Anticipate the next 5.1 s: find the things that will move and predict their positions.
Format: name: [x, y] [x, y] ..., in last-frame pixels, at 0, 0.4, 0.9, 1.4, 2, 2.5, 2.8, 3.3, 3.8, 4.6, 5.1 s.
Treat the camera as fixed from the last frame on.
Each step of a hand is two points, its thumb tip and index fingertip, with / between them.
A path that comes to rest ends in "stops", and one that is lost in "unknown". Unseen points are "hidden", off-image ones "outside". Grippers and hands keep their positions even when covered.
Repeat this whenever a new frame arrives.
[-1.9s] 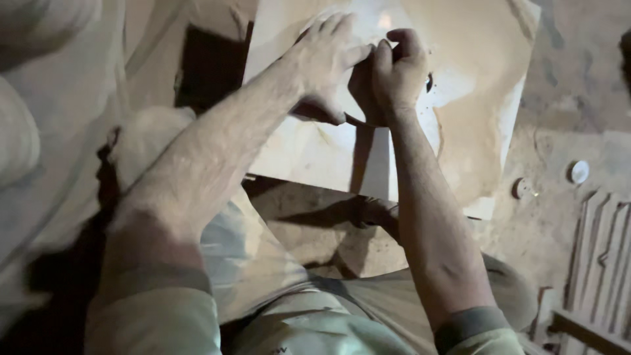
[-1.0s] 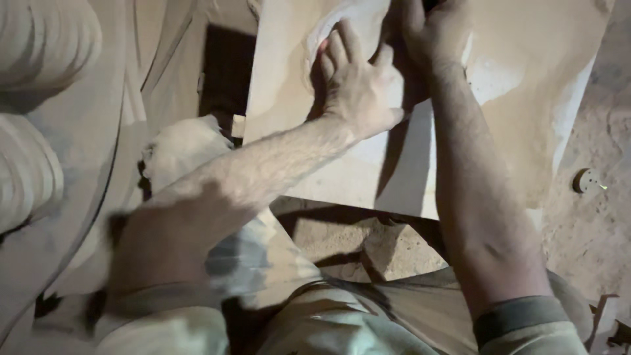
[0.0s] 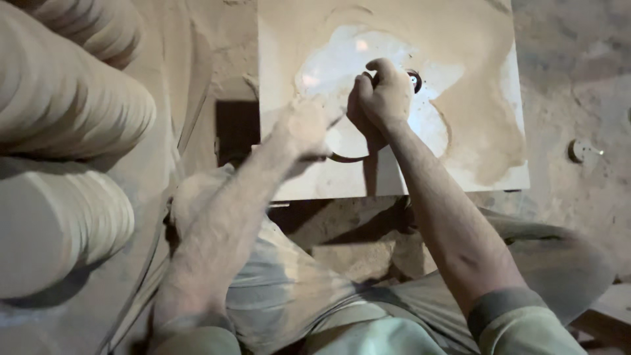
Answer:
oval wooden board: [359, 106] [363, 113] [366, 101] [370, 93] [366, 90] [364, 88] [369, 88] [378, 96] [384, 110] [324, 236] [264, 241]
left hand: [326, 154]/[335, 115] [345, 161]/[352, 105] [369, 151]/[352, 102] [377, 142]/[358, 96] [354, 144]/[346, 90] [346, 135]/[351, 59] [365, 138]/[351, 51] [379, 146]/[353, 76] [394, 191]/[369, 132] [310, 272]/[321, 241] [198, 231]/[198, 216]
right hand: [364, 77]/[370, 68] [360, 73]/[366, 64] [346, 45]/[354, 59] [353, 44]/[360, 37] [363, 70]/[367, 63] [358, 67]/[359, 58] [355, 60]/[357, 48] [353, 59]/[354, 48] [354, 56]/[355, 47] [323, 175]/[327, 163] [304, 236]/[301, 218]

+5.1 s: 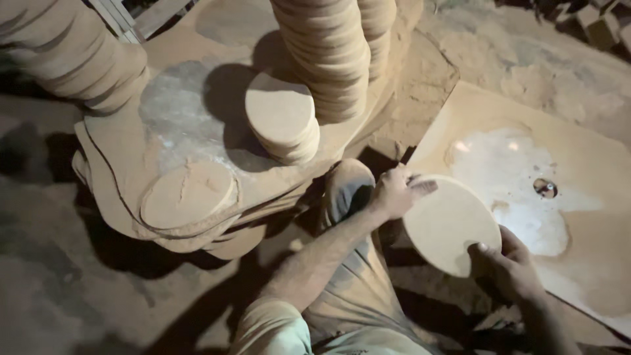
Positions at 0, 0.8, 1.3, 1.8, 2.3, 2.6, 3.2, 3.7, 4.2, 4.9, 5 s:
oval wooden board: [452, 225] outside hidden hidden hidden hidden hidden hidden hidden hidden hidden
oval wooden board: [187, 195] [187, 195] [187, 195] [187, 195] [214, 217] [236, 213] [192, 196] [292, 182] [493, 241] [572, 237] [578, 241]
left hand: [435, 184]/[422, 180] [494, 171]/[484, 166] [507, 201]/[495, 194] [301, 191]/[282, 171] [233, 235]/[201, 188] [248, 248]/[229, 205] [186, 198]/[168, 178] [281, 189]/[283, 160] [515, 226]/[539, 208] [524, 248]/[566, 215] [527, 248]/[568, 214]
right hand: [480, 242]/[475, 231] outside outside [437, 186]/[425, 181] [474, 237]/[468, 225] [466, 253]/[465, 235] [452, 270]/[456, 254] [462, 271]/[468, 246] [524, 280]/[526, 253] [582, 282]/[624, 261] [578, 289]/[617, 259]

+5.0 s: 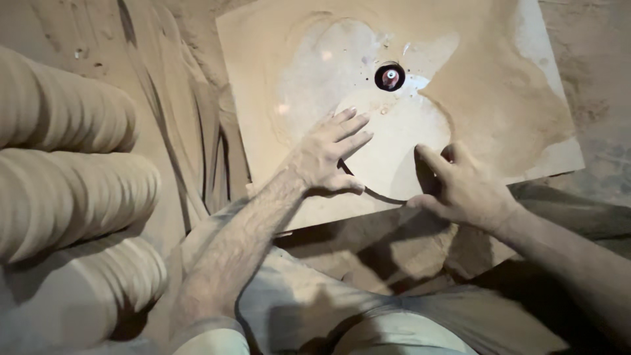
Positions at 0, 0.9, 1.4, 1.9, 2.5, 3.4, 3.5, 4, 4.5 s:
oval wooden board: [394, 146] [376, 145] [369, 151] [385, 136] [379, 127] [356, 142] [357, 143] [364, 136] [355, 138]
left hand: [359, 192]/[365, 135] [347, 190]/[361, 124] [350, 197]/[353, 132] [367, 189]/[365, 125] [375, 181]/[362, 123] [353, 171]/[358, 129] [354, 176]/[358, 132] [355, 178]/[354, 107] [356, 184]/[333, 119]
right hand: [413, 203]/[425, 145] [396, 212]/[411, 148] [399, 205]/[405, 143] [433, 185]/[404, 147] [430, 167]/[396, 145] [361, 147]/[357, 129] [360, 150]/[358, 132] [355, 149]/[348, 134] [355, 152]/[348, 145]

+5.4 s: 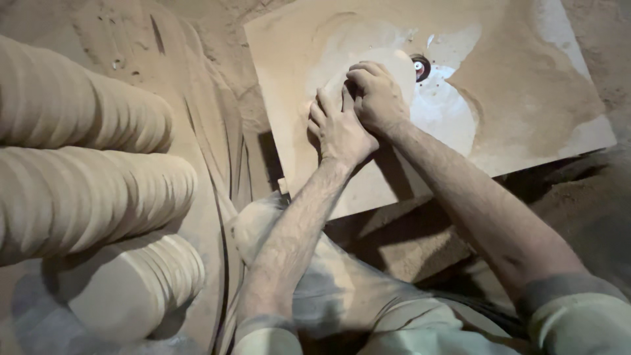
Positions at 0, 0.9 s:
oval wooden board: [367, 97] [367, 124]
left hand: [368, 132]/[344, 84] [352, 175]/[338, 124]
right hand: [351, 86]/[350, 76] [388, 100]/[392, 98]

